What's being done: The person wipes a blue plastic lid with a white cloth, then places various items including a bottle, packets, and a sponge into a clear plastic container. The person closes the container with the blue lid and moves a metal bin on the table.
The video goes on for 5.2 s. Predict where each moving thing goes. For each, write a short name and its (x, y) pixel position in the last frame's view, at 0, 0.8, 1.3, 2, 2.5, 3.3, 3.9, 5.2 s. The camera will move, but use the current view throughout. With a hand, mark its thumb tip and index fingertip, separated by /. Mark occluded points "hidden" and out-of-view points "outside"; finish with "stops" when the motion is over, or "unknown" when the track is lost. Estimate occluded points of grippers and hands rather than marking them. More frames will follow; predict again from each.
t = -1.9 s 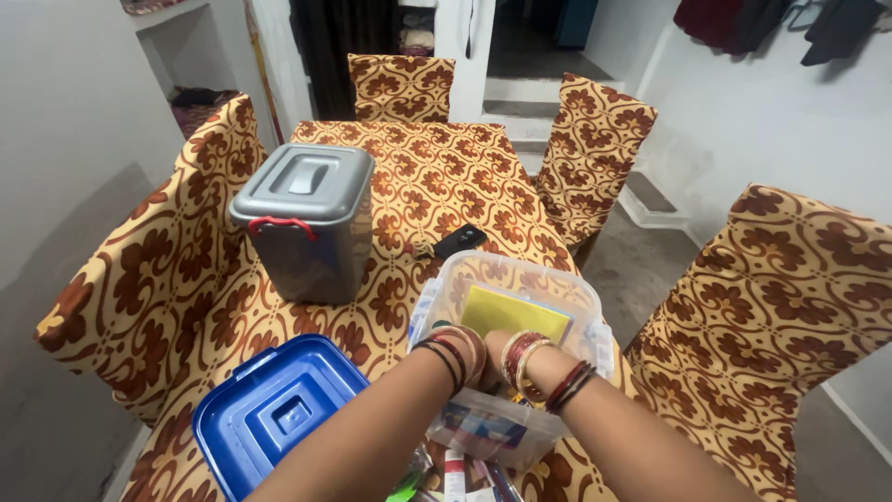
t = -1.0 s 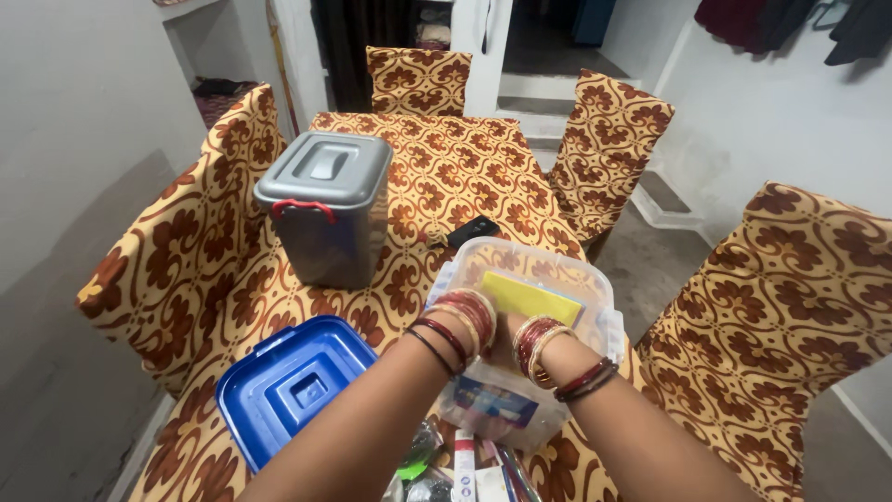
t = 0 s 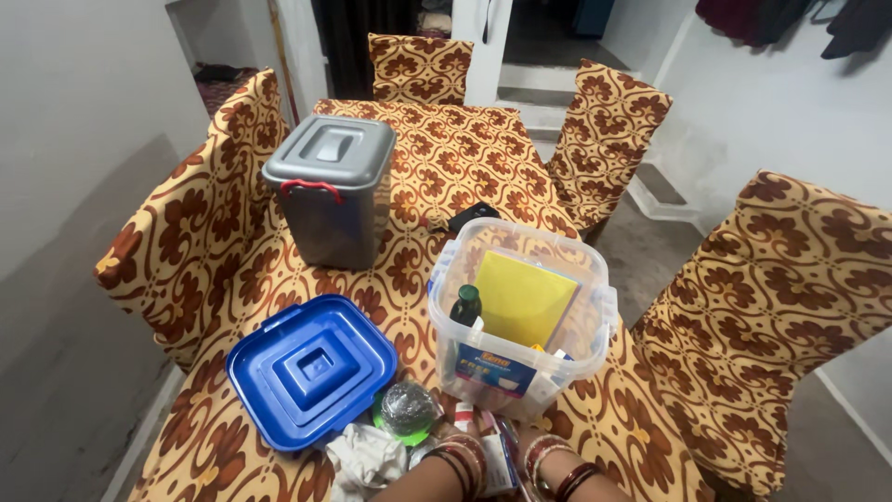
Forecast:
bunch of packaged toothbrushes: (502, 439) (513, 456) (507, 431) (506, 390) (530, 373) (492, 386) (492, 371) (500, 294)
left hand: (476, 483)/(472, 463) (484, 455)/(486, 444) (468, 459)/(469, 449) (497, 413)/(497, 404) (513, 387)/(490, 384) (449, 350)/(450, 339) (447, 338)/(445, 328) (470, 303)/(468, 297)
right hand: (507, 453)/(501, 439) (522, 477)/(527, 472) (529, 468)/(531, 472) (484, 426)/(477, 388) (514, 405)/(518, 391) (462, 383)/(461, 387) (463, 350)/(453, 368) (504, 326)/(510, 294)

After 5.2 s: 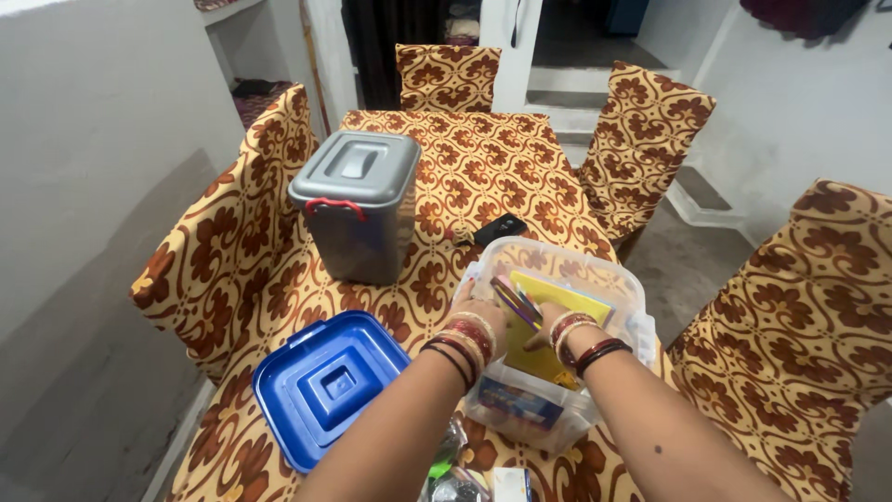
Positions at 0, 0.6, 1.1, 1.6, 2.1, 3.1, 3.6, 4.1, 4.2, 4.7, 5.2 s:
steel scrubbers in green packets: (450, 471) (450, 471) (450, 471) (450, 471) (442, 474) (430, 455) (445, 431) (414, 400) (395, 387) (375, 326) (481, 268)
left hand: (496, 328)/(493, 320) (502, 348)/(504, 332) (509, 322)/(510, 317) (442, 339)/(438, 338) (434, 433)/(436, 404) (427, 439)/(430, 419) (426, 415)/(406, 415) (400, 376)/(407, 384) (384, 369)/(392, 366) (352, 322)/(372, 290) (446, 256)/(455, 245)
right hand: (531, 348)/(537, 313) (539, 354)/(539, 318) (512, 329)/(508, 319) (451, 341)/(454, 313) (444, 478)/(442, 441) (442, 489)/(445, 443) (471, 455)/(448, 423) (431, 432)/(420, 382) (405, 425)/(409, 361) (381, 362)/(409, 294) (483, 266)/(537, 216)

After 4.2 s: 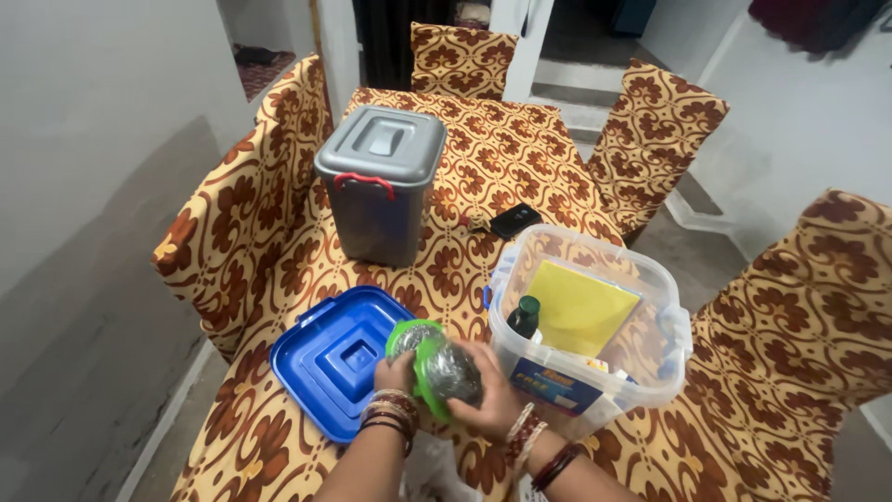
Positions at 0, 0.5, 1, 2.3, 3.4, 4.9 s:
steel scrubbers in green packets: (436, 367) (435, 304) (544, 253) (565, 334) stops
left hand: (414, 349)/(420, 347) (407, 299)/(418, 269) (497, 239)/(502, 228) (555, 320)/(548, 314) (537, 436)/(525, 428) (498, 379)/(485, 361)
right hand: (451, 405)/(455, 342) (435, 341)/(464, 274) (551, 250)/(603, 204) (566, 328)/(555, 301) (569, 463)/(555, 450) (525, 418)/(515, 370)

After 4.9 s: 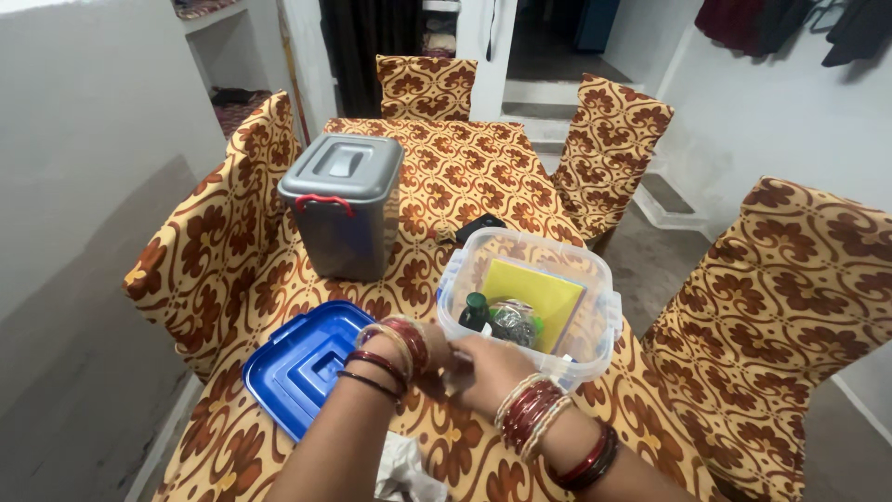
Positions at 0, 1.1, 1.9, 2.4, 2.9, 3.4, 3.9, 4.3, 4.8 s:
blue plastic lid: (318, 370) (318, 370) (318, 370) (318, 370) (322, 370) (323, 364) (297, 326) (323, 315) (388, 307)
white soap box: hidden (535, 329) (541, 340) (544, 346) stops
left hand: (440, 370)/(431, 355) (533, 324)/(518, 322) (473, 298)/(466, 299) (372, 372)/(368, 372) (325, 451)/(329, 440) (321, 439)/(323, 427) (309, 327)/(308, 322) (301, 290)/(282, 261) (361, 301)/(323, 277)
right hand: (453, 397)/(447, 356) (538, 333)/(532, 311) (481, 310)/(471, 287) (366, 368)/(355, 345) (342, 424)/(323, 399) (348, 427)/(323, 388) (349, 355)/(341, 323) (341, 325)/(350, 294) (423, 277)/(429, 264)

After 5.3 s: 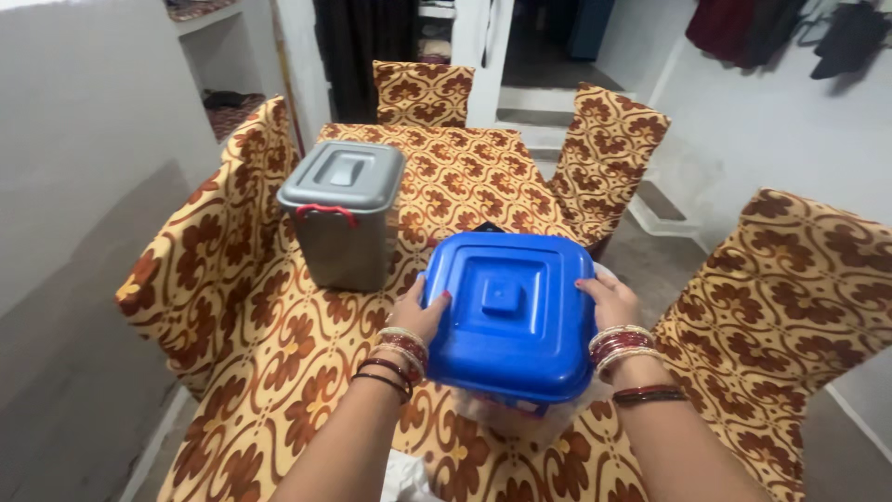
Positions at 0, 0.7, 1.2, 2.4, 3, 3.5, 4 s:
blue plastic lid: (507, 312) (537, 309) (537, 311) (533, 307) stops
left hand: (447, 296)/(418, 276) (481, 288)/(452, 273) (485, 284)/(457, 270) (453, 280)/(438, 286) (454, 291)/(448, 298) (501, 293)/(442, 272) (497, 289)/(451, 268)
right hand: (581, 283)/(580, 269) (606, 294)/(621, 291) (583, 298)/(618, 295) (602, 299)/(618, 325) (559, 308)/(557, 300) (548, 310)/(559, 299) (560, 311)/(584, 285)

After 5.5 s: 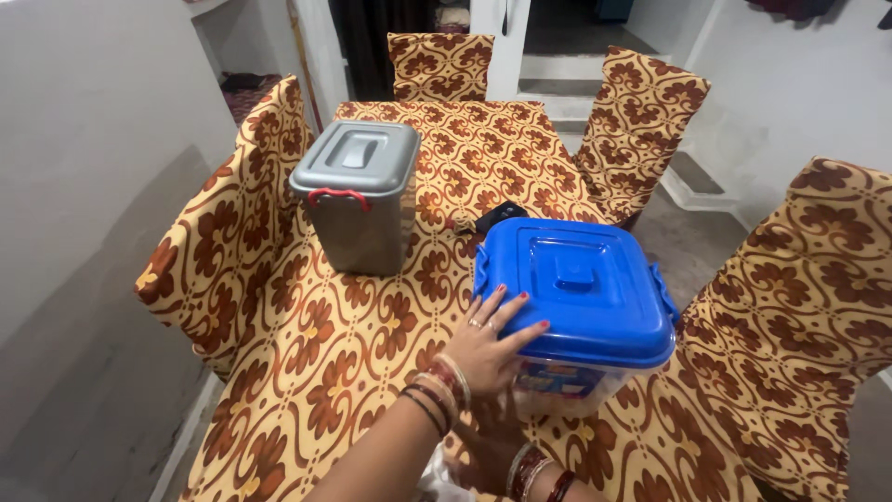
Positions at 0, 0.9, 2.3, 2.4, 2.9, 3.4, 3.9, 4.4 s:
white cloth: (443, 477) (397, 494) (535, 275) (554, 285) (552, 285) (537, 273) (572, 267) (567, 276)
left hand: (519, 363)/(543, 325) (402, 464)/(436, 423) (520, 313)/(527, 286) (524, 315)/(522, 274) (533, 311)/(525, 273) (537, 309)/(518, 258) (535, 309)/(522, 267) (538, 309)/(521, 270)
right hand: (447, 451)/(440, 393) (417, 487)/(410, 459) (556, 302)/(535, 280) (579, 294)/(564, 286) (555, 283)/(565, 281) (544, 288)/(523, 272) (571, 277)/(568, 262) (557, 290)/(560, 265)

